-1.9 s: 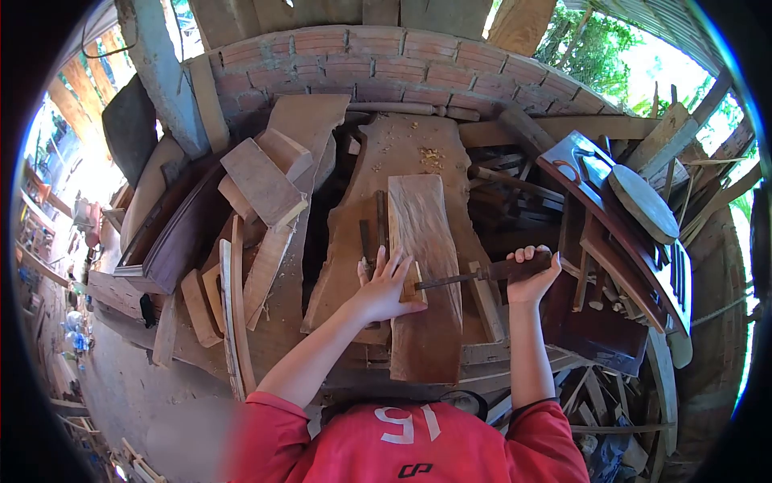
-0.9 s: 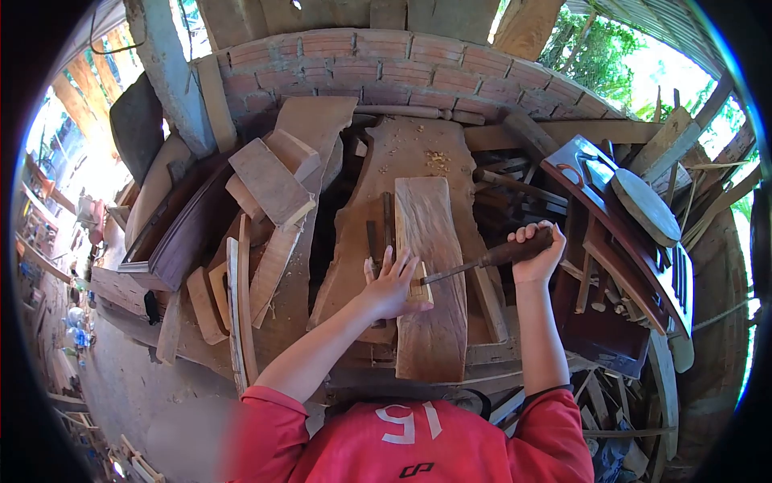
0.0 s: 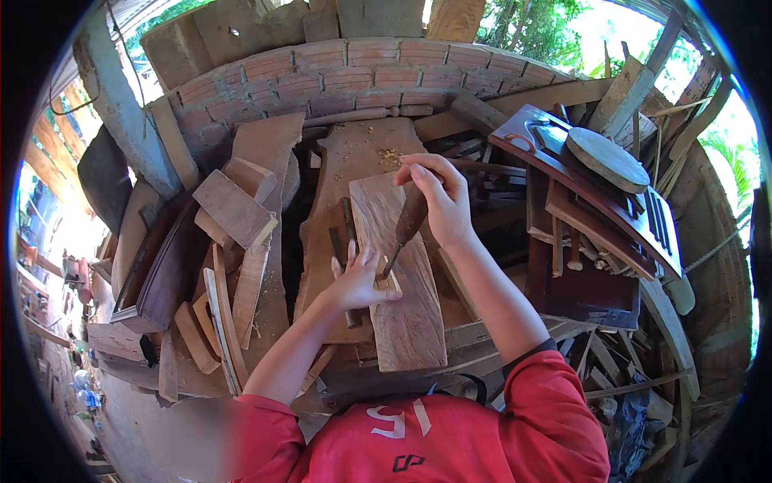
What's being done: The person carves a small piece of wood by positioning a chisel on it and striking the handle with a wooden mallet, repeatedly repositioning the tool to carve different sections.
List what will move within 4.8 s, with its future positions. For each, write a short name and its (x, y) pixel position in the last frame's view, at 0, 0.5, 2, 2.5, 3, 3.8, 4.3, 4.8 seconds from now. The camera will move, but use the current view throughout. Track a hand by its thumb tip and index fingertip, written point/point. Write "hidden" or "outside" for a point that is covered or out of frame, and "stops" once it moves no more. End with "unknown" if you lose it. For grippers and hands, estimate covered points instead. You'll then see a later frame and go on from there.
chisel with dark wooden handle: (407, 227) (391, 236) (412, 213) (418, 216) stops
pale wooden block mallet: (456, 283) (456, 283) (438, 185) (466, 132) (594, 111) (585, 92) (440, 181) (469, 256)
left hand: (399, 298)/(375, 253) (419, 204)/(410, 183) (443, 212)/(433, 199) (445, 217)/(433, 210) (447, 220)/(440, 210) (448, 224)/(442, 212) (455, 224)/(441, 220) (445, 225)/(437, 215)
right hand: (416, 170)/(402, 161) (376, 184)/(373, 164) (480, 222)/(491, 189) (501, 180)/(507, 164) (563, 138)/(534, 142) (561, 135)/(540, 134) (469, 223)/(484, 202) (469, 275)/(488, 271)

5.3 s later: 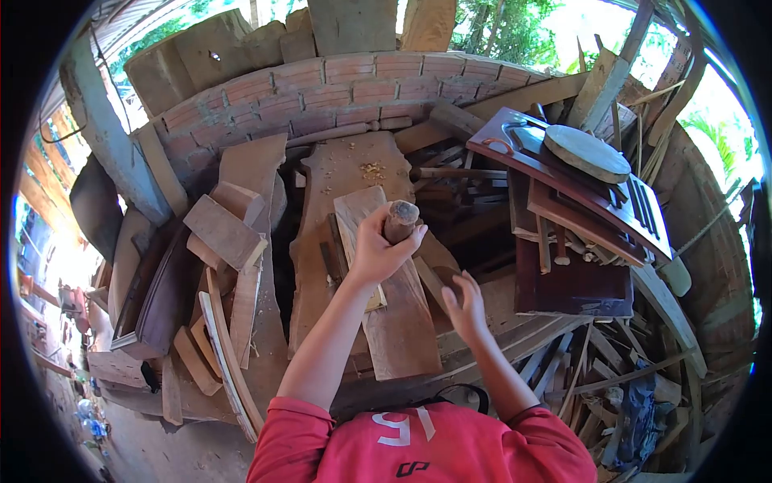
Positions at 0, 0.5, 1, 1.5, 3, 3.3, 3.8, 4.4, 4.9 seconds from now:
chisel with dark wooden handle: (397, 228) (402, 242) (418, 249) (425, 242) (446, 246) (444, 246) (444, 243) (441, 239) (424, 232)
small yellowish wood piece: (376, 297) (376, 297) (371, 285) (388, 282) stops
left hand: (422, 230)/(411, 224) (420, 260)/(414, 236) (392, 307)/(362, 264) (408, 299)/(380, 266) (407, 305)/(385, 260) (407, 304)/(388, 264) (407, 304)/(388, 265) unknown
right hand: (442, 295)/(457, 281) (397, 237)/(414, 210) (434, 220)/(435, 217) (438, 209)/(439, 209) (493, 206)/(489, 216) (484, 208)/(481, 216) (480, 204)/(479, 212) (474, 198)/(474, 207) (444, 189)/(447, 194)

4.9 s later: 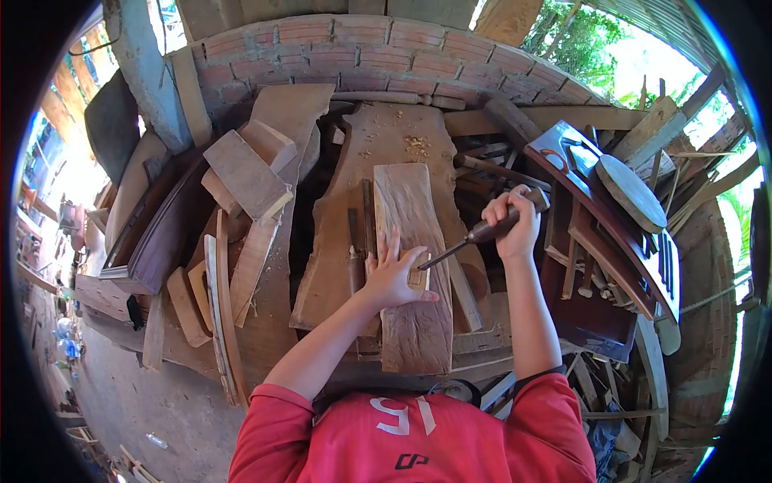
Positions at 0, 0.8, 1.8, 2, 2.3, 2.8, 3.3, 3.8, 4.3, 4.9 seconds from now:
chisel with dark wooden handle: (480, 233) (481, 216) (466, 221) (473, 219) (468, 214) (480, 231) (477, 223) (469, 220) (482, 228) (490, 238)
pale wooden block mallet: (463, 293) (463, 293) (473, 272) (555, 195) (682, 194) (525, 192) (556, 164) (659, 142) (716, 210) (556, 219)
left hand: (435, 303)/(421, 250) (496, 235)/(495, 216) (484, 236)/(476, 227) (488, 233)/(479, 224) (482, 229)/(472, 224) (492, 241)/(484, 231) (487, 240)/(479, 231) (480, 238)/(475, 228) (491, 246)/(486, 237) (496, 255)/(491, 243)
right hand: (514, 195)/(515, 200) (476, 198)/(479, 174) (473, 300)/(493, 283) (551, 240)/(570, 224) (658, 206)/(651, 181) (548, 243)/(559, 197) (574, 225)/(593, 171) (640, 205)/(638, 173) (688, 231)/(662, 203) (581, 269)/(590, 230)

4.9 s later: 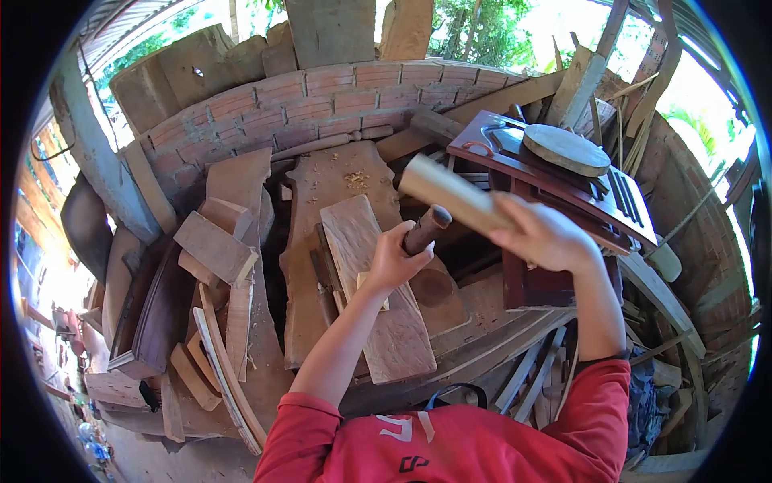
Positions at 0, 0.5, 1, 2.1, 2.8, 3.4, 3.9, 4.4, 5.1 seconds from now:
chisel with dark wooden handle: (419, 237) (413, 234) (413, 230) (393, 223) (406, 227) (407, 230) (405, 237) (405, 224) (408, 223)
pale wooden block mallet: (461, 198) (439, 278) (436, 293) (436, 293) (436, 293) (436, 293) (436, 293) (436, 293) (476, 218)
small yellowish wood piece: (375, 293) (375, 293) (375, 293) (373, 285) (382, 292) (381, 291) (383, 291) (393, 289) (393, 289)
left hand: (429, 248)/(421, 241) (424, 245)/(417, 240) (429, 239)/(419, 233) (387, 301)/(355, 271) (386, 316)/(374, 269) (385, 316)/(378, 270) (386, 317)/(379, 269) (423, 236)/(419, 215) (425, 230)/(414, 230)
right hand: (494, 230)/(497, 195) (447, 299)/(461, 279) (443, 259)/(450, 220) (395, 163)/(397, 174) (418, 174)/(419, 170) (420, 175)/(421, 174) (412, 191)/(418, 183) (409, 212)/(421, 188) (483, 244)/(488, 246)

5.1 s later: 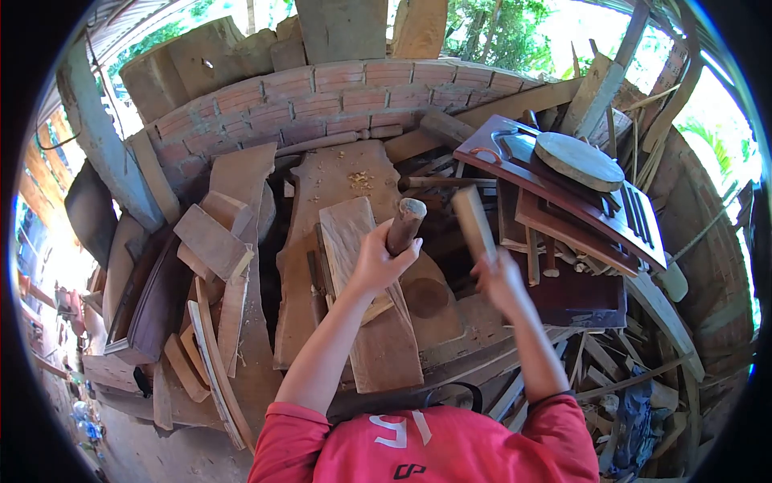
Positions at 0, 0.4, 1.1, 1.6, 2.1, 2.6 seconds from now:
chisel with dark wooden handle: (401, 234) (410, 235) (412, 239) (421, 249) (420, 256) (418, 256)
pale wooden block mallet: (476, 231) (450, 207) (581, 151) (450, 210) (523, 174) (532, 196)
left hand: (418, 243)/(406, 242) (425, 249)/(414, 242) (427, 250)/(415, 247) (432, 261)/(422, 256) (431, 269)/(421, 264) (427, 269)/(421, 262)
right hand: (481, 260)/(488, 261) (492, 227)/(504, 214) (545, 189)/(532, 175) (491, 232)/(494, 219) (546, 214)/(534, 213) (517, 231)/(519, 219)

